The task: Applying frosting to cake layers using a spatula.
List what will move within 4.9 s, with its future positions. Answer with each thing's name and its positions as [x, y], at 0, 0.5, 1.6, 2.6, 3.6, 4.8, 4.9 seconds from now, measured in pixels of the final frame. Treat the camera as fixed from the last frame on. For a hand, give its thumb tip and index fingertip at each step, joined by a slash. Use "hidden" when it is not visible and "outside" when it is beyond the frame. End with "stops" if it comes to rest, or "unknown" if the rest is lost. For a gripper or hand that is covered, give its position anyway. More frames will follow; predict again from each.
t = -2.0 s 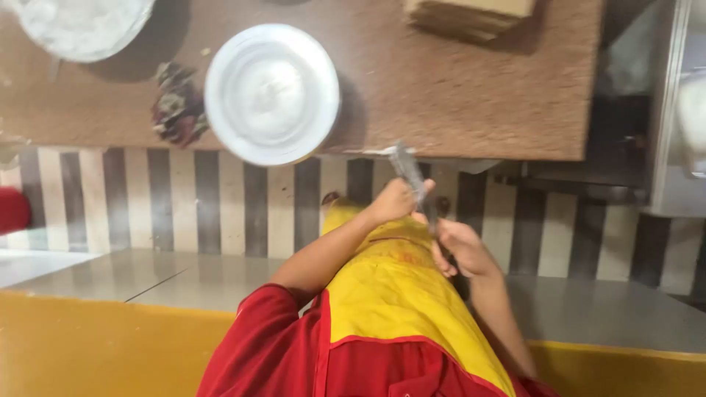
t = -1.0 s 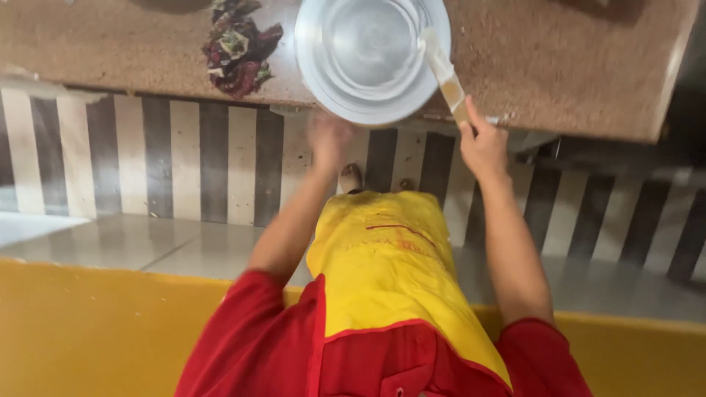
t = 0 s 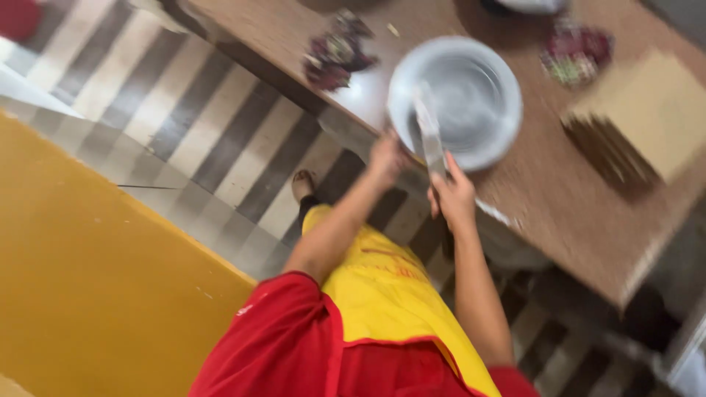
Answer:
long metal spatula with black handle: [435, 160] [280, 130] outside [211, 47] [466, 173] [564, 171] [528, 160]
round metal cake turntable: [455, 104] [455, 104] [455, 104] [455, 104] [549, 82] [581, 94] [575, 98]
small round layered cake: hidden hidden outside outside [516, 129] [520, 102] [520, 105]
left hand: [394, 127]/[407, 131] [297, 119]/[297, 144] [112, 73]/[122, 77] [154, 58]/[169, 64] [484, 58]/[479, 66] [447, 103]/[435, 74] [449, 117]/[445, 109]
right hand: [433, 177]/[446, 152] [290, 139]/[278, 142] outside [210, 51]/[217, 48] [462, 177]/[464, 173] [527, 194]/[547, 185] [511, 188]/[529, 179]

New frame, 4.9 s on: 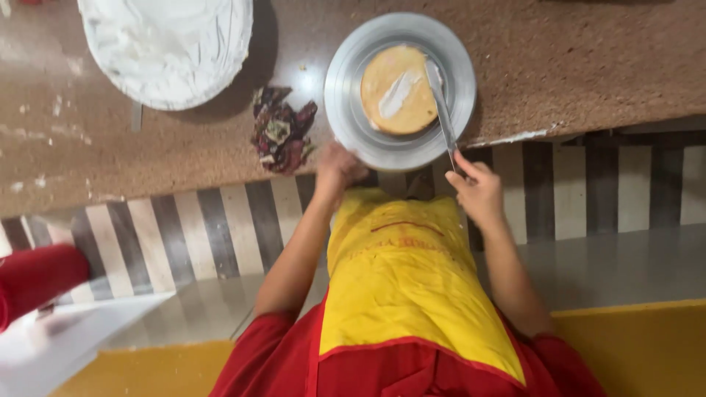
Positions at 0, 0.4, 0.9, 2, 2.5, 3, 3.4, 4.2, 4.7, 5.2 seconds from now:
long metal spatula with black handle: [448, 135] [439, 136] [452, 153] [503, 189] [453, 216] [437, 210] [379, 197] [345, 172] [318, 155] [338, 192]
round metal cake turntable: [400, 92] [390, 90] [376, 93] [396, 96] [393, 105] [360, 99] [331, 109] stops
small round layered cake: [400, 90] [398, 91] [394, 97] [401, 94] [393, 101] [366, 99] [333, 110] stops
dark red patterned cloth: [282, 130] [282, 130] [282, 130] [282, 130] [282, 130] [282, 130] [267, 137] [276, 138] [273, 129] [287, 131]
left hand: [351, 157]/[347, 148] [359, 159]/[355, 153] [309, 128]/[317, 140] [325, 78]/[337, 75] [342, 184]/[348, 185] [306, 121]/[317, 113] [255, 156]/[249, 152] [231, 143]/[277, 126] [259, 137]/[286, 126] [295, 136]/[298, 132]
right hand: [455, 173]/[465, 149] [441, 173]/[453, 153] [439, 174]/[449, 156] [508, 206]/[508, 190] [464, 229]/[463, 216] [445, 224]/[445, 211] [394, 211]/[395, 198] [351, 192]/[351, 169] [334, 176]/[329, 157] [342, 202]/[351, 200]

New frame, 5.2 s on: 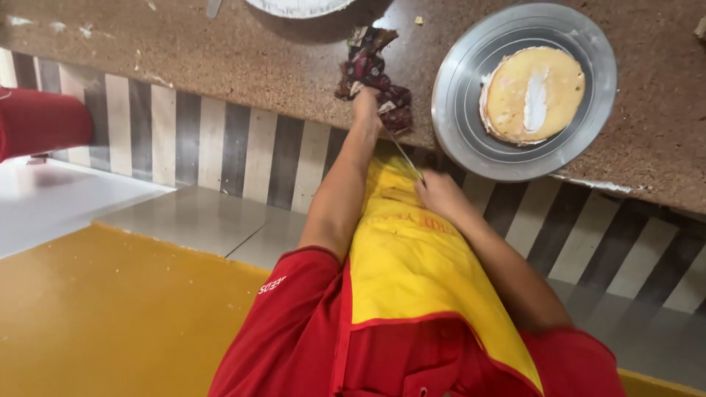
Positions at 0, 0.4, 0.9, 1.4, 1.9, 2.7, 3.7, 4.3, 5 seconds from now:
long metal spatula with black handle: [414, 169] [485, 218] [461, 4] [361, 90] [577, 224] [371, 28] [501, 171] [512, 151] [341, 102]
round metal cake turntable: [524, 93] [524, 93] [524, 93] [524, 93] [561, 109] [561, 138] stops
dark red patterned cloth: [374, 79] [390, 91] [396, 103] stops
left hand: [380, 89]/[384, 86] [395, 115]/[380, 99] [311, 51]/[308, 29] [333, 84]/[323, 45] [469, 122]/[477, 99] [312, 92]/[302, 75] [372, 117]/[385, 110] [311, 89]/[312, 77] [309, 91]/[297, 61]
right hand: [415, 182]/[422, 182] [493, 240]/[489, 234] [449, 15]/outside [358, 91]/[358, 76] [547, 246]/[565, 222] [384, 45]/[358, 21] [512, 187]/[517, 166] [510, 178]/[516, 163] [344, 99]/[340, 91]

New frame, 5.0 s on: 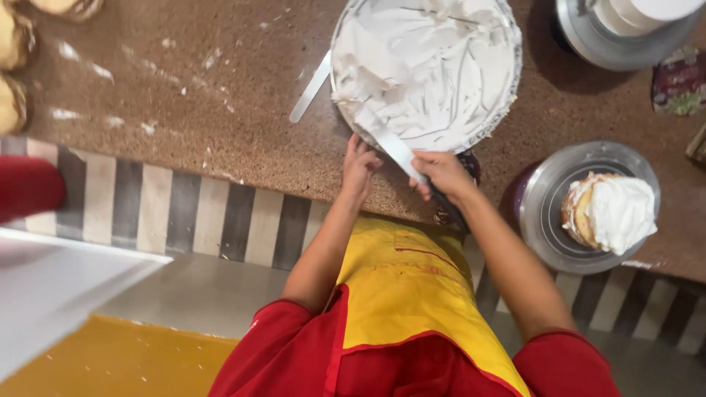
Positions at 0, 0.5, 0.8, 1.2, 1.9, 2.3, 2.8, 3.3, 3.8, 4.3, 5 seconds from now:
long metal spatula with black handle: [410, 165] [643, 252] [621, 279] [605, 270] [608, 271] [604, 276] [602, 271] [594, 264] [592, 264] [591, 261] [592, 258]
round metal cake turntable: [590, 207] [590, 207] [578, 180] [596, 187] [580, 183] [585, 187] [571, 184] [589, 195] [563, 189] [580, 198] [598, 203]
small round layered cake: [608, 213] [608, 213] [638, 197] [675, 214] [641, 201] [648, 206] [621, 195] [645, 208] [599, 192] [622, 204] [649, 217]
left hand: [377, 156]/[360, 128] [494, 158]/[484, 139] [517, 191]/[514, 175] [528, 179]/[528, 178] [503, 196]/[499, 199] [500, 170]/[497, 165] [482, 176]/[479, 185] [484, 232]/[479, 233] [455, 172]/[455, 173] [475, 185]/[480, 199] [498, 256]/[490, 257]
right hand: [416, 163]/[407, 155] [606, 285]/[627, 271] [602, 303]/[621, 294] [588, 294]/[607, 285] [587, 287]/[601, 279] [589, 290]/[605, 279] [583, 283]/[600, 273] [577, 284]/[595, 273] [574, 284]/[593, 274] stops

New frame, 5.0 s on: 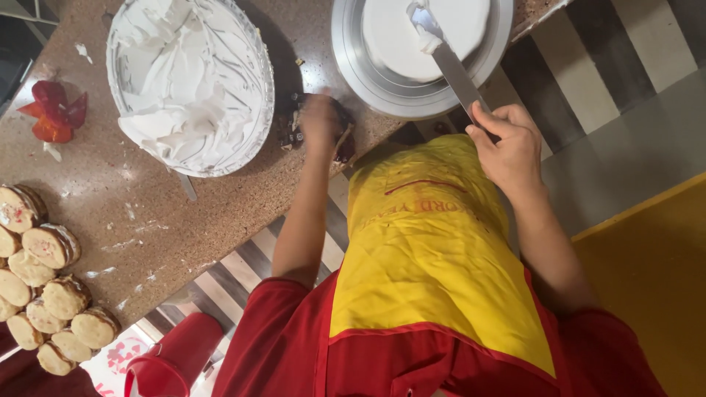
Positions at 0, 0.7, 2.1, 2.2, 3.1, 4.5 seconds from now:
long metal spatula with black handle: [466, 90] [444, 104] [224, 62] [240, 100] [237, 131] [278, 20]
round metal cake turntable: [422, 31] [411, 37] [298, 66] [298, 66] [298, 66] [286, 55]
small round layered cake: [425, 22] [404, 32] [241, 86] [241, 86] [241, 86] [259, 66]
left hand: [416, 153]/[418, 155] [401, 150]/[405, 138] [252, 150]/[238, 141] [250, 151]/[235, 145] [351, 134]/[357, 123] [370, 100]/[370, 83]
right hand: [469, 128]/[473, 103] [461, 142]/[460, 119] [221, 84]/[235, 77] [235, 100]/[251, 93] [229, 129]/[238, 124] [280, 37]/[288, 28]

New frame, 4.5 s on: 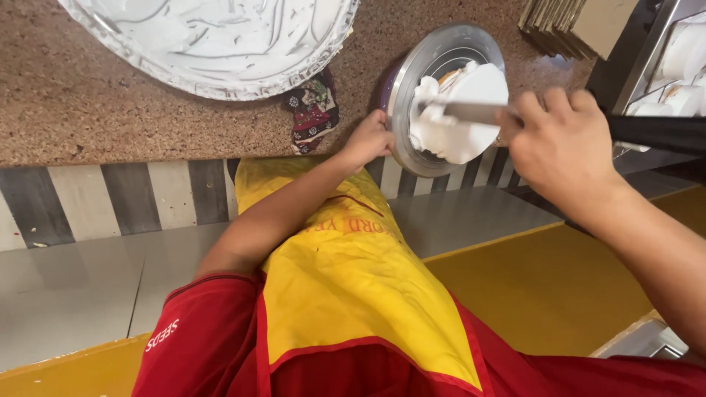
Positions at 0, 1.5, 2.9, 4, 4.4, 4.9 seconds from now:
long metal spatula with black handle: [518, 117] outside [527, 132] [495, 129] [488, 116] [497, 97]
round metal cake turntable: [447, 101] [412, 149] [436, 102] [420, 82] stops
small round layered cake: [463, 112] [429, 150] [456, 105] [441, 88] stops
left hand: [393, 140]/[395, 125] [300, 141]/[302, 125] [389, 114]/[397, 101] [385, 84]/[390, 64] [386, 91]/[393, 85] [386, 100]/[392, 93]
right hand: [518, 131]/[510, 121] outside [525, 147]/[509, 131] [497, 143]/[487, 123] [495, 128]/[495, 115] [497, 115]/[493, 100]

